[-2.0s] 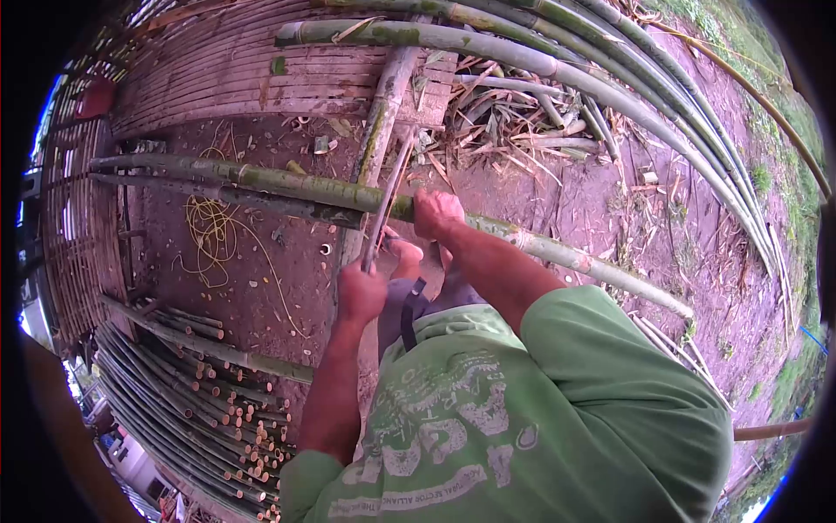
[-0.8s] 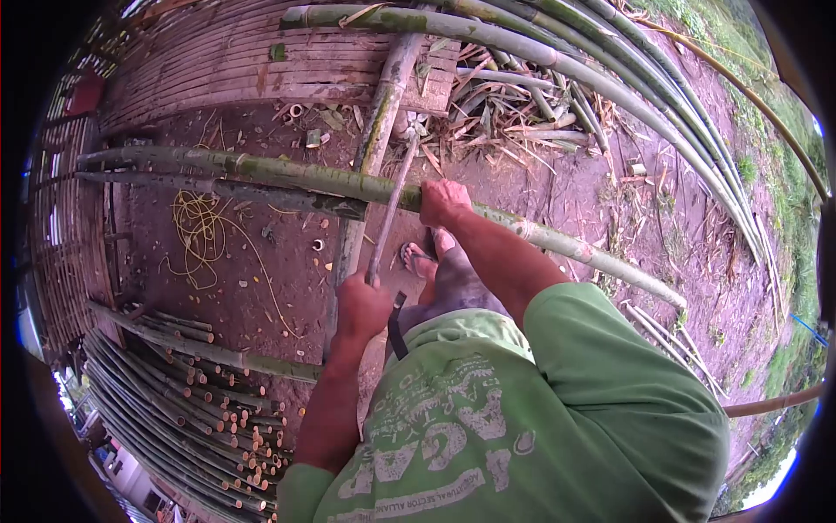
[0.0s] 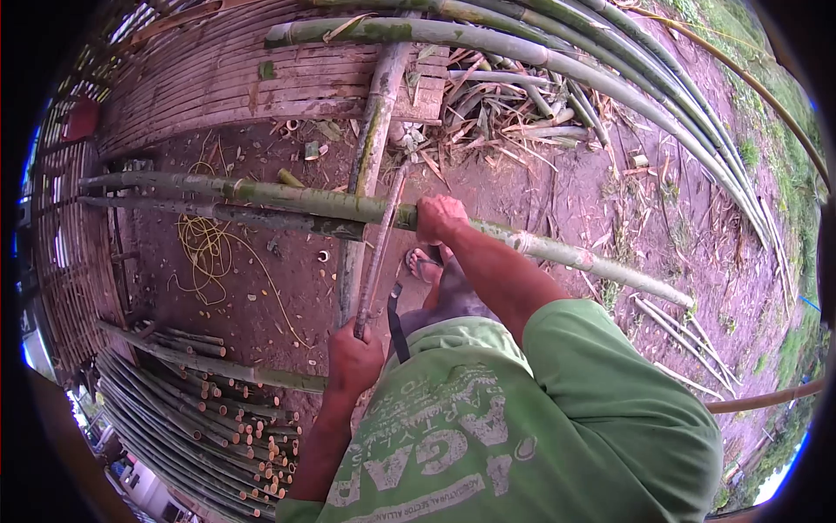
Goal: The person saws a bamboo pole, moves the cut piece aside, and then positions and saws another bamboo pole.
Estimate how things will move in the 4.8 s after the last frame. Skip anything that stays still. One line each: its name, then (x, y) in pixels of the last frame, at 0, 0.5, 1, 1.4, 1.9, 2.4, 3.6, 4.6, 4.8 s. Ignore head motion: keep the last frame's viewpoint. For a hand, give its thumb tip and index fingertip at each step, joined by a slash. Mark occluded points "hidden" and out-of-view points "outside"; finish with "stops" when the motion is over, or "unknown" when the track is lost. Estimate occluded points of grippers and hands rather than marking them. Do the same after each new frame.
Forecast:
bow saw: (380, 246) (393, 203) (381, 240) (396, 192) (387, 242) (385, 276) (375, 312) (369, 321) (382, 351)
mossy green bamboo pole: (248, 191) (243, 191) (246, 194) (249, 196) (247, 198) (249, 198) (204, 184) (204, 184) (195, 182)
pale tapered bamboo section: (568, 256) (563, 259) (561, 261) (557, 264) (556, 263) (563, 270) (690, 112) hidden hidden
left hand: (370, 322)/(368, 320) (387, 283)/(384, 287) (375, 315)/(370, 312) (393, 261)/(388, 263) (378, 314)/(375, 315) (376, 351)/(373, 343) (365, 368)/(361, 366) (394, 390)/(389, 392) (414, 412)/(410, 414)
right hand: (429, 229)/(430, 219) (428, 232)/(427, 218) (428, 236)/(426, 226) (426, 233)/(425, 222) (425, 236)/(426, 225) (424, 240)/(425, 225) (530, 85)/(515, 60) (405, 205)/(394, 169) (373, 229)/(380, 203)

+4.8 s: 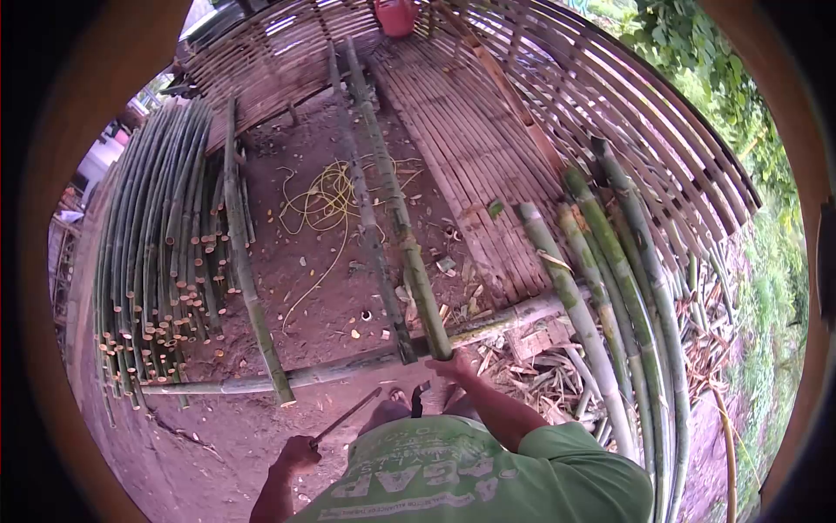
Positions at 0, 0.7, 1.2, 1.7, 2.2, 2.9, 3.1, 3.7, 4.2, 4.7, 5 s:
bow saw: (346, 416) (303, 441) (298, 433) (308, 461) (299, 462) (303, 449) (310, 434) (293, 450) (353, 478) (339, 464) (331, 450)
mossy green bamboo pole: (396, 209) (327, 222) (300, 225) (274, 240) (245, 263) (216, 262) stops
thick green bamboo pole: (568, 294) (568, 294) (568, 294) (568, 294) (568, 294) (568, 294) (568, 294) (562, 303) (438, 278) (388, 157) (420, 232)
left hand: (315, 456)/(311, 454) (286, 477)/(282, 477) (285, 470)/(280, 470) (303, 493)/(299, 493) (300, 499)/(301, 500) (299, 474)/(296, 473) (301, 458)/(296, 454) (281, 482)/(266, 482) (348, 500)/(335, 505) (341, 497)/(328, 499) (323, 484)/(311, 482)
right hand: (426, 368)/(444, 360) (351, 385)/(372, 371) (355, 386)/(377, 367) (360, 388)/(373, 364) (278, 398)/(300, 376) (320, 400)/(319, 381) (435, 371)/(448, 351) (588, 388)/(603, 373) (476, 379)/(489, 356) (445, 274)/(466, 233) (524, 444)/(555, 417)

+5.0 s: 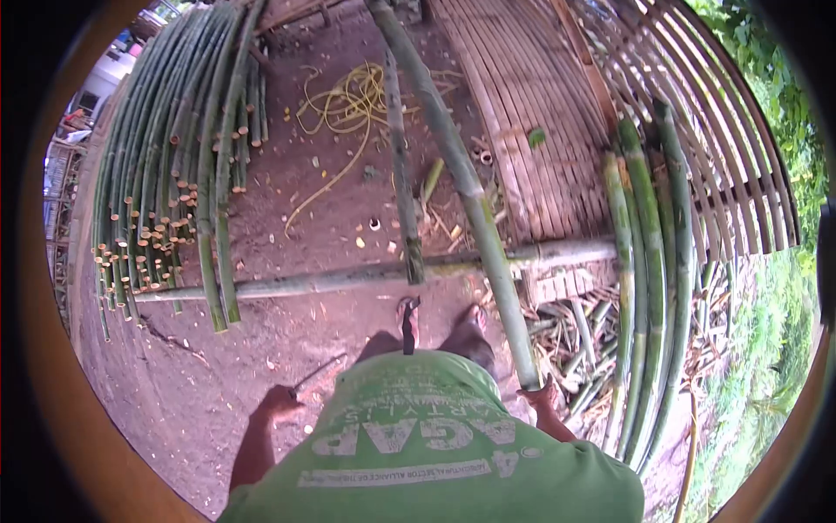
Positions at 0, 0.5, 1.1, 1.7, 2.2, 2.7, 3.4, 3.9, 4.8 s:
bow saw: (317, 371) (322, 356) (333, 371) (334, 355) (286, 358) (260, 275) (369, 266) (412, 280) (383, 294)
thick green bamboo pole: (451, 144) (473, 134) (463, 125) (448, 129) (403, 129) (400, 125) (398, 139) (400, 145) (391, 116)
left hand: (305, 409)/(292, 406) (305, 393)/(287, 391) (309, 403)/(294, 397) (314, 400)/(298, 393) (252, 395)/(237, 387) (237, 350)/(219, 346) (310, 322)/(288, 312) (339, 307)/(328, 303) (330, 314)/(326, 311)
right hand: (516, 394)/(551, 373) (516, 333)/(540, 320) (522, 414)/(533, 404) (497, 376)/(515, 370) (455, 361)/(478, 358) (443, 362)/(465, 357) (432, 341)/(455, 332) (432, 327)/(452, 325) (431, 329)/(452, 323)

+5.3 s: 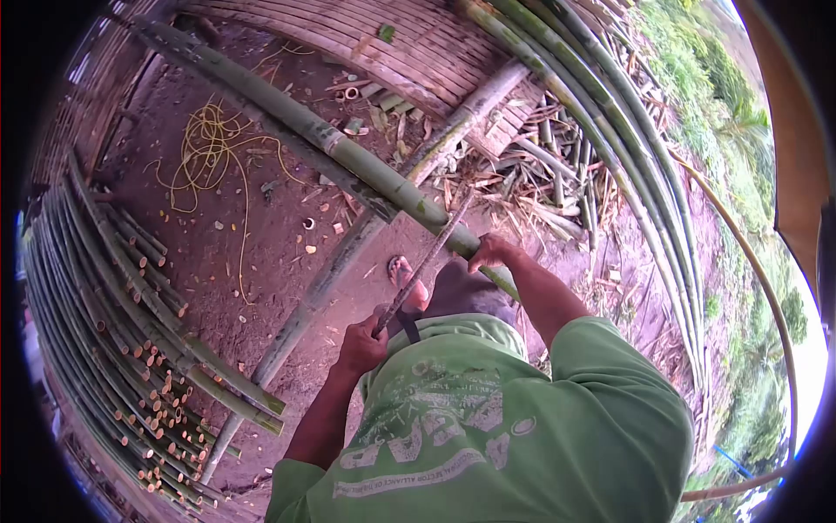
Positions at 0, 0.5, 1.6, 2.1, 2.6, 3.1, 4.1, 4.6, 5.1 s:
bow saw: (426, 261) (450, 253) (477, 251) (489, 229) (489, 229) (485, 243) (489, 269) (490, 262) (490, 274)
thick green bamboo pole: (313, 131) (328, 126) (336, 133) (326, 138) (325, 148) (325, 153) (333, 158) stops
left hand: (385, 330)/(378, 331) (419, 328)/(412, 332) (449, 329)/(445, 331) (467, 284)/(460, 280) (467, 289)/(462, 285) (467, 298)/(464, 293) (471, 330)/(467, 323) (473, 321)/(466, 311) (476, 337)/(468, 332)
right hand: (472, 270)/(479, 255) (467, 259)/(470, 241) (474, 232)/(475, 246) (470, 255)/(473, 241) (474, 258)/(472, 248) (472, 271)/(469, 260) (469, 275)/(474, 258) (467, 276)/(473, 260) (474, 275)/(478, 257)

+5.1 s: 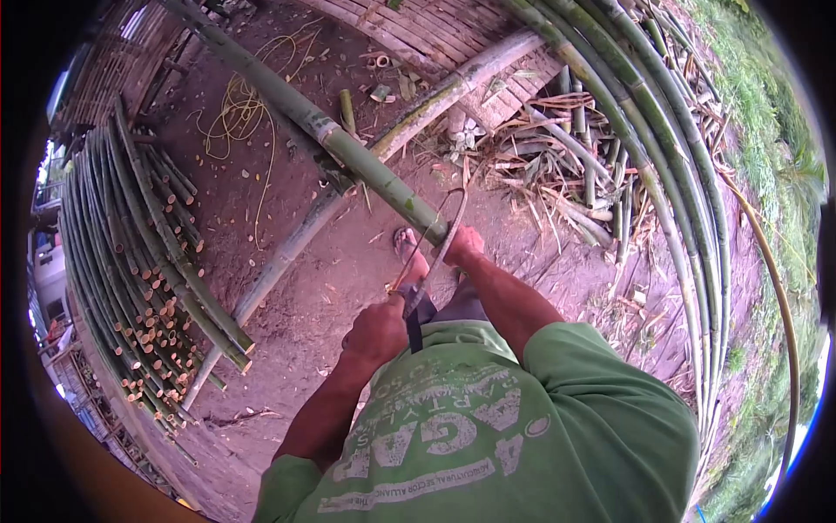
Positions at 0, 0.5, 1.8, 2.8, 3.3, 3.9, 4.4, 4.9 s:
bow saw: (432, 251) (454, 213) (409, 288) (443, 222) (360, 349) (344, 320) (343, 327) (334, 353)
thick green bamboo pole: (307, 118) (308, 124) (307, 130) (316, 119) (311, 100) (279, 103) (249, 132) (251, 135)
long tapered bamboo section: hidden hidden hidden hidden (510, 201) (430, 209) stops
left hand: (398, 316)/(393, 309) (421, 264)/(421, 258) (369, 350)/(372, 335) (412, 273)/(409, 262) (343, 392)/(340, 390) (338, 378)/(336, 375) (336, 376)/(335, 373) (339, 398)/(336, 397)
right hand: (436, 252)/(449, 235) (440, 250)/(451, 237) (439, 255)/(451, 236) (442, 255)/(452, 237) (467, 168)/(488, 149) (399, 220)/(404, 178) (342, 282)/(356, 241) (365, 286)/(370, 247)

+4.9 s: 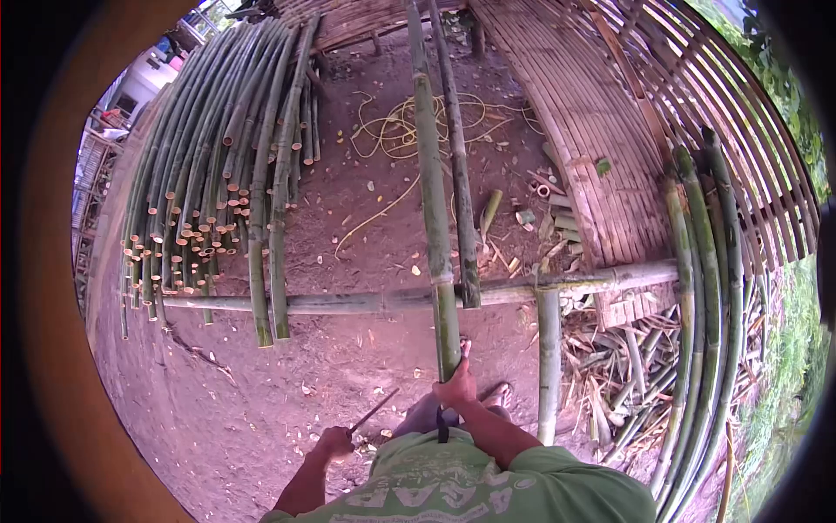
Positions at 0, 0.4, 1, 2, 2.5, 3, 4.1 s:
bow saw: (372, 411) (384, 407) (383, 405) (391, 409) (393, 408) (384, 392) (374, 364)
thick green bamboo pole: (432, 183) (390, 163) (296, 194) (286, 180) stops
long tapered bamboo section: (550, 379) (550, 379) (550, 379) (547, 391) (537, 277) (539, 217) (518, 87)
left hand: (350, 446)/(346, 444) (362, 445)/(358, 442) (374, 443)/(367, 441) (374, 441)/(365, 438) (371, 439)/(363, 436) (365, 425)/(358, 418) (392, 365)/(384, 367)
right hand: (440, 381)/(466, 355) (459, 379)/(478, 352) (351, 371)/(369, 337) (534, 426)/(545, 417) (539, 388)/(579, 358) (540, 402)/(556, 392) (521, 117)/(545, 99)

